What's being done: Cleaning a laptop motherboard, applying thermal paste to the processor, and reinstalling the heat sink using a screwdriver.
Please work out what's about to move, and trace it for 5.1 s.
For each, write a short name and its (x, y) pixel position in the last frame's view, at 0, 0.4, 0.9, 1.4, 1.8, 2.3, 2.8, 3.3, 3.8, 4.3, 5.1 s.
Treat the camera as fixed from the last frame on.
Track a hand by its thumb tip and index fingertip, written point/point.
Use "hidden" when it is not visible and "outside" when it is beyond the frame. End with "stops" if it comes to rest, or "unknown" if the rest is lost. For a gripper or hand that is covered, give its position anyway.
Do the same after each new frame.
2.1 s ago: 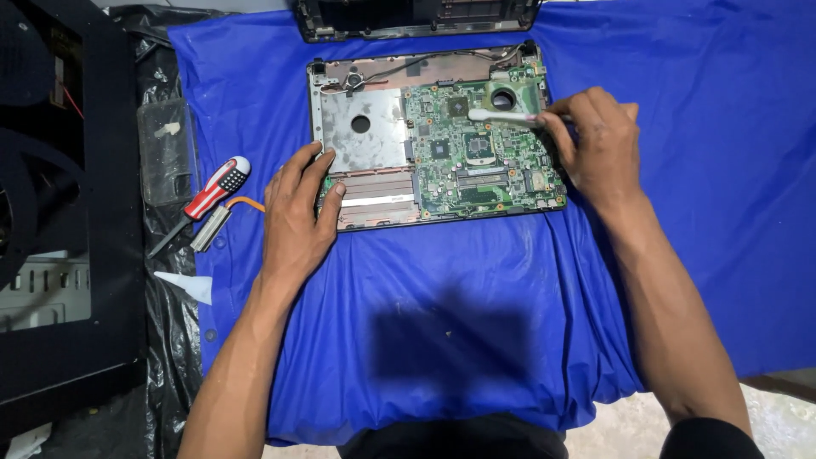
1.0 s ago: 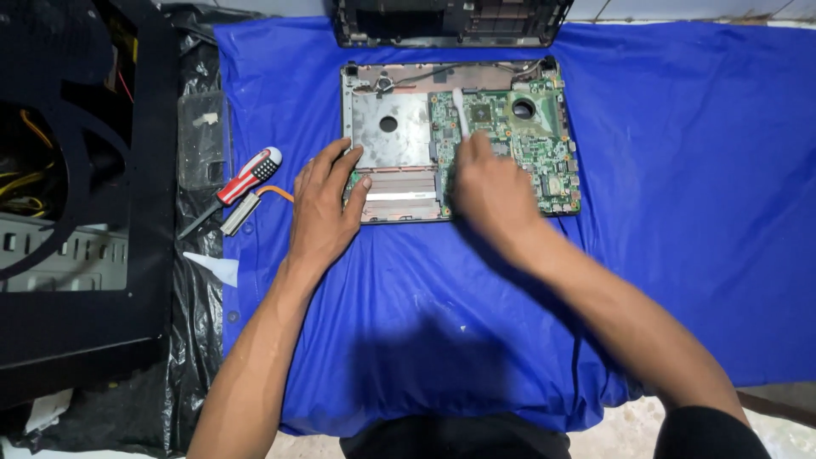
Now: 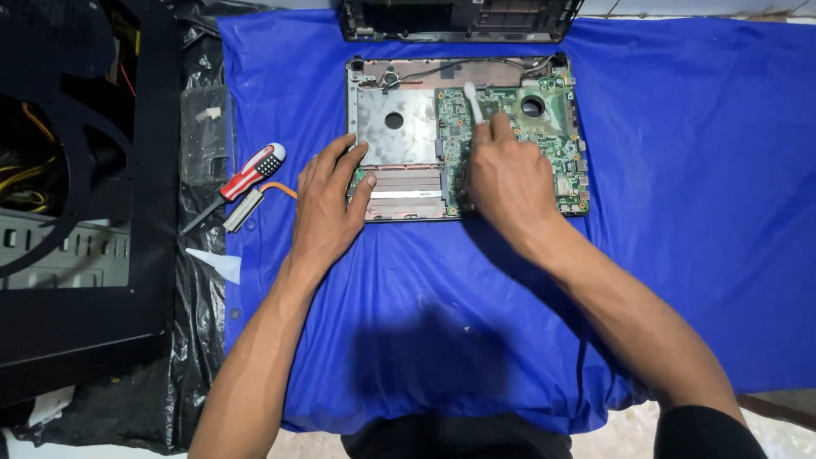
white and pink toothbrush: (481, 124) (495, 107) (506, 124) (523, 155) (535, 153) (535, 177) (546, 162) (580, 161) (537, 160) (514, 173) (623, 176)
right hand: (485, 159)/(485, 142) (499, 139)/(499, 129) (533, 137)/(506, 124) (542, 156)/(529, 153) (555, 150)/(545, 155) (546, 166)/(542, 174) (565, 160)/(553, 159) (600, 150)/(595, 157) (553, 159)/(555, 161) (524, 170)/(527, 174) (646, 161)/(635, 153)

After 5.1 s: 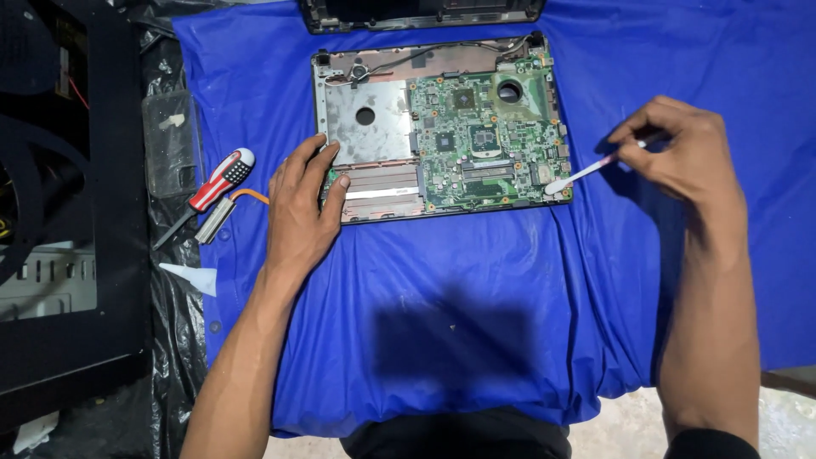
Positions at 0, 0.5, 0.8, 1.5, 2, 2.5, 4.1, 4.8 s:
white and pink toothbrush: (604, 162) (585, 160) (587, 140) (581, 143) (601, 147) (618, 150) (605, 106) (600, 94)
heat sink with copper pipe: (260, 196) (260, 196) (260, 196) (260, 196) (260, 196) (260, 196) (260, 196) (288, 224)
left hand: (343, 179)/(335, 146) (343, 179)/(335, 147) (342, 179)/(335, 147) (342, 178)/(334, 145) (342, 178)/(335, 146) (343, 179)/(335, 146) (274, 37)/(274, 31) (269, 230)/(280, 212)
right hand: (627, 145)/(615, 138) (629, 100)/(615, 92) (644, 86)/(632, 76) (616, 99)/(609, 93) (629, 106)/(625, 97) (648, 107)/(638, 95) (612, 111)/(621, 88) (614, 110)/(612, 94)

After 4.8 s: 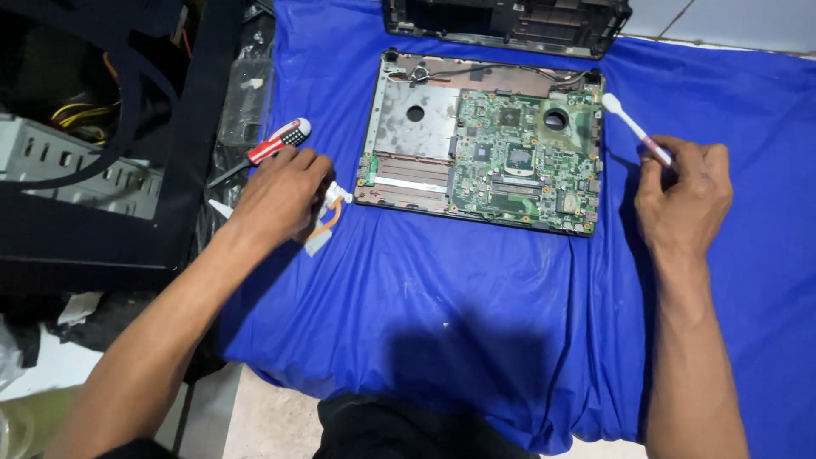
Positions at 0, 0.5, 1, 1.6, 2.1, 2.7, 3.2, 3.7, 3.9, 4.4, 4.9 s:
white and pink toothbrush: (644, 138) (652, 145) (657, 155) (662, 163) stops
heat sink with copper pipe: (325, 194) (321, 190) (399, 138) (506, 136) (552, 134) (561, 151) (548, 160) stops
left hand: (307, 192)/(321, 179) (314, 183)/(332, 163) (375, 154)/(423, 104) (537, 104)/(512, 87) (547, 102)/(537, 107) (528, 138)/(525, 130) (516, 150)/(507, 129) (493, 153)/(506, 133) (499, 163)/(504, 154) (507, 162)/(520, 157) (506, 163)/(518, 156)
right hand: (655, 156)/(656, 140) (674, 164)/(672, 148) (665, 175)/(678, 154) (533, 203)/(558, 165) (628, 158)/(655, 127) (623, 155)/(639, 132) (600, 158)/(610, 144) (606, 160)/(615, 140) (607, 158)/(610, 139) (616, 158)/(606, 135) (613, 159)/(604, 135)

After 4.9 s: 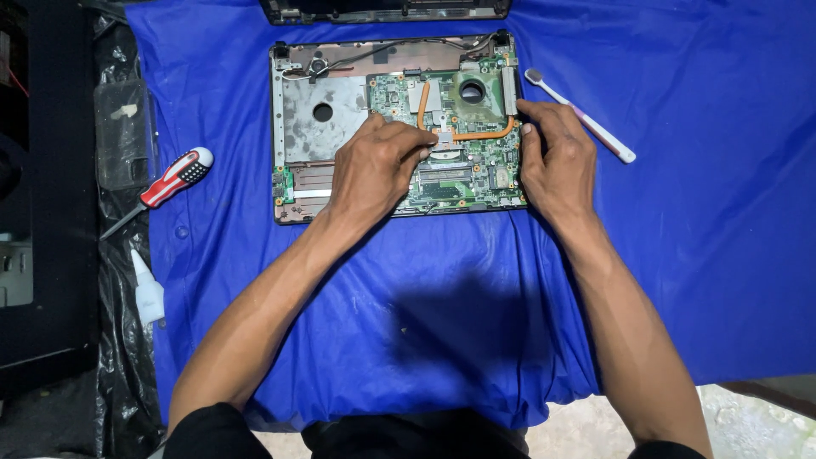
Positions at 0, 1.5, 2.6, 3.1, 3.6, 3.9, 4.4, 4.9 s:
heat sink with copper pipe: (467, 136) (452, 147) (467, 135) stops
red and white screwdriver: (162, 189) (277, 158) (568, 113) (498, 100) (491, 101) (480, 101) (466, 105) (471, 107)
left hand: (424, 150)/(434, 141) (300, 180)/(274, 147) (433, 151)/(449, 141) stops
right hand: (531, 125)/(517, 101) (459, 143)/(456, 95) (556, 121)/(577, 52) (500, 93)/(546, 17) (493, 95)/(530, 18) (500, 88)/(509, 21) (493, 76)/(489, 8) (505, 57)/outside

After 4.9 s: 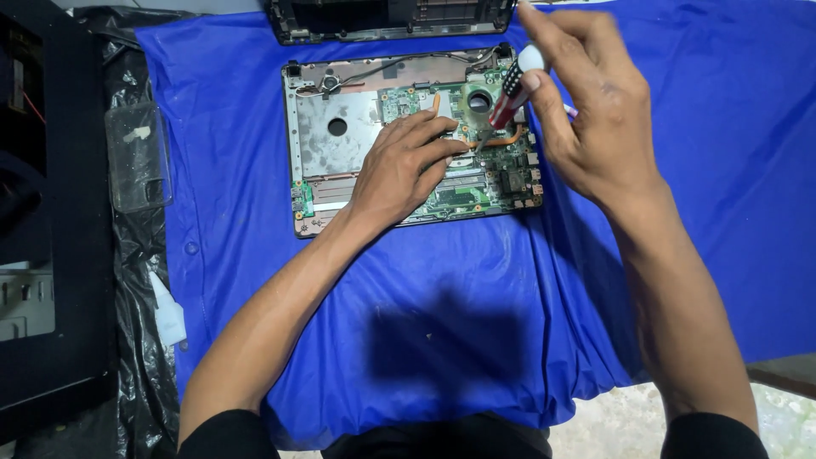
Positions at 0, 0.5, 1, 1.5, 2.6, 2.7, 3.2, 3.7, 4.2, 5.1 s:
red and white screwdriver: (505, 110) (503, 105) (504, 105) (503, 108) (508, 105) (500, 103) (473, 114) (468, 116) stops
left hand: (448, 159)/(464, 145) (448, 159)/(466, 145) (448, 159)/(465, 146) (423, 140)/(437, 128) (430, 144)/(440, 134) (432, 145)/(440, 135) (429, 146)/(440, 136) (430, 147)/(439, 135) (429, 147)/(439, 135) (463, 145)/(450, 80)
right hand: (530, 64)/(527, 7) (519, 60)/(517, 9) (522, 56)/(516, 12) (515, 66)/(514, 4) (504, 89)/(536, 4) (500, 83)/(544, 6) (468, 98)/(503, 22) (461, 104)/(485, 30) (472, 81)/(472, 22) (478, 63)/(476, 16)

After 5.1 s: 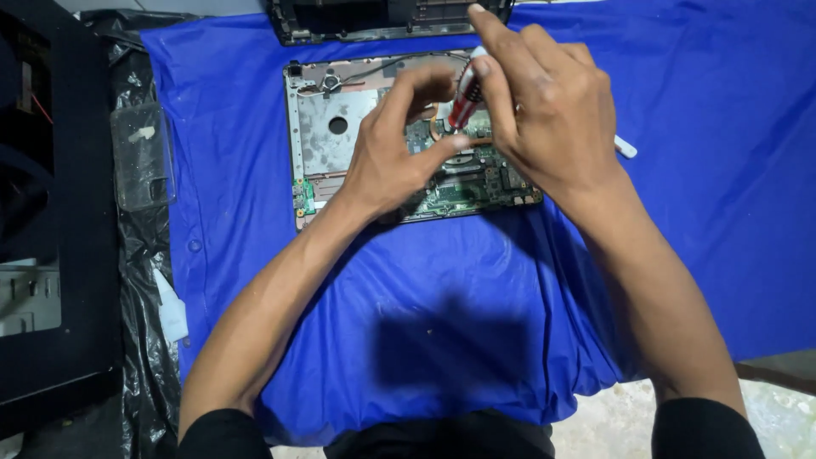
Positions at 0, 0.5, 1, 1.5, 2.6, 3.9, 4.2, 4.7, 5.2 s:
red and white screwdriver: (463, 107) (447, 98) (458, 102) (452, 95) (450, 103) (456, 100) (460, 100) (482, 78) (485, 74)
left hand: (464, 140)/(451, 75) (461, 98)/(463, 30) (472, 64)/(482, 46) (456, 51)/(465, 27) (448, 71)/(461, 61) (463, 61)/(466, 47) (476, 77)/(476, 66) (463, 80)/(464, 62) (446, 132)/(449, 117)
right hand: (478, 58)/(475, 11) (545, 63)/(538, 29) (563, 94)/(564, 68) (564, 94)/(570, 62) (560, 96)/(573, 60) (562, 99)/(572, 62) (562, 97)/(572, 59) (483, 75)/outside (483, 58)/outside

